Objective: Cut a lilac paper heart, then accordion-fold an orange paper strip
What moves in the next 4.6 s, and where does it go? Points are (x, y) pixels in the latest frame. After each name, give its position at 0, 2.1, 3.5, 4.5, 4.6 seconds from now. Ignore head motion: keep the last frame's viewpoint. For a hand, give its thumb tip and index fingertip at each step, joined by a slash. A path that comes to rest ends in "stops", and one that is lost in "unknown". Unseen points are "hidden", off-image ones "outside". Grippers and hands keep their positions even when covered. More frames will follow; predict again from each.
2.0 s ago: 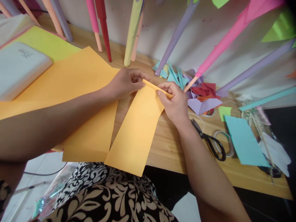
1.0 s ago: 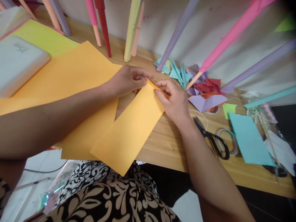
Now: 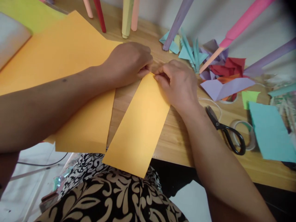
orange paper strip: (140, 123) (146, 126) (142, 112) (176, 50) (176, 48)
right hand: (155, 76)/(154, 79) (165, 79)/(164, 77) (175, 72)/(171, 76) (261, 13)/(211, 47) (236, 24)/(207, 46)

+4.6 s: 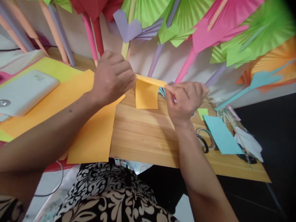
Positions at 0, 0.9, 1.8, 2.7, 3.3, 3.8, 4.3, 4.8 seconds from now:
orange paper strip: (148, 93) (150, 77) (140, 100) stops
right hand: (167, 87)/(162, 91) (161, 123)/(157, 124) (150, 128)/(150, 132) (150, 128)/(151, 133) (149, 128)/(151, 133) (148, 128)/(151, 133) (155, 129)/(151, 128) (149, 138)/(141, 130)

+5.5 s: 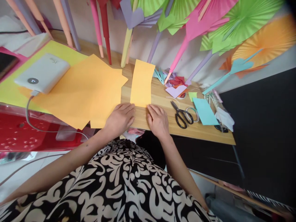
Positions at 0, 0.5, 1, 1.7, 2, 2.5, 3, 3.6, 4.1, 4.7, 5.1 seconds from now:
orange paper strip: (142, 83) (143, 88) (142, 106) (145, 115) (142, 111) (137, 110) (141, 110) (139, 108) stops
left hand: (134, 115)/(136, 110) (135, 116)/(136, 114) (130, 108)/(133, 107) (140, 71)/(141, 71) (143, 82)/(142, 84) (142, 82)/(141, 84) (140, 82)/(139, 84) (139, 80)/(141, 82) (139, 80)/(140, 83) (138, 85)/(135, 89) (132, 84)/(130, 87)
right hand: (149, 113)/(147, 106) (147, 114)/(146, 110) (147, 130)/(146, 130) (155, 89)/(156, 92) (152, 86)/(152, 88) (147, 86)/(147, 86) (148, 86)/(147, 86) (151, 85)/(147, 85) (153, 85)/(148, 86) (147, 87)/(144, 88) (149, 88)/(149, 91)

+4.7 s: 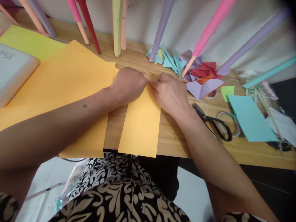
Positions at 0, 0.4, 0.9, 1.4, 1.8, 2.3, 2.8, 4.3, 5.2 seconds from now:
orange paper strip: (142, 117) (142, 116) (142, 116) (144, 117) (145, 116) (142, 113) (138, 121) (198, 68) (153, 99)
left hand: (140, 83)/(136, 89) (130, 82)/(127, 87) (134, 81)/(133, 86) unknown
right hand: (154, 85)/(150, 86) (157, 87)/(157, 91) (156, 80)/(154, 79) (153, 79)/(153, 80) (156, 77)/(154, 81) (160, 74)/(159, 80) (154, 83)/(153, 86) (212, 108)/(203, 108) (163, 128)/(164, 133)

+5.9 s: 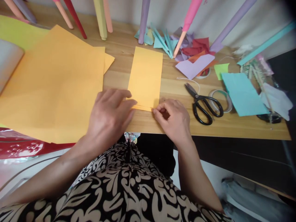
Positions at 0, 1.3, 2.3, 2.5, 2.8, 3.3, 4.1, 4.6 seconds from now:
orange paper strip: (145, 78) (145, 80) (137, 92) (142, 100) (138, 108) (142, 174) (143, 101) (145, 98)
left hand: (135, 110)/(137, 108) (131, 125)/(136, 115) (130, 134)/(135, 125) (128, 134)/(133, 129) (128, 141)/(127, 147) (125, 117)/(124, 120) (132, 62)/(132, 63) (133, 57)/(135, 58)
right hand: (154, 109)/(158, 114) (154, 120)/(145, 112) (146, 135)/(144, 122) (149, 134)/(143, 130) (150, 141)/(147, 143) (167, 123)/(164, 126) (149, 66)/(147, 68) (146, 64)/(144, 63)

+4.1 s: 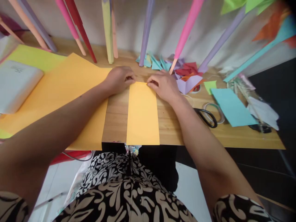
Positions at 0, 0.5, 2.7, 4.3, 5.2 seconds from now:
orange paper strip: (143, 113) (145, 111) (150, 113) (141, 115) (140, 115)
left hand: (133, 80)/(133, 81) (135, 77)/(136, 77) (131, 84)/(129, 85) (139, 80)/(141, 83) (140, 80)/(140, 82)
right hand: (148, 83)/(147, 85) (146, 82)/(144, 81) (160, 78)/(156, 77) (141, 84)/(142, 80) (144, 83)/(146, 88)

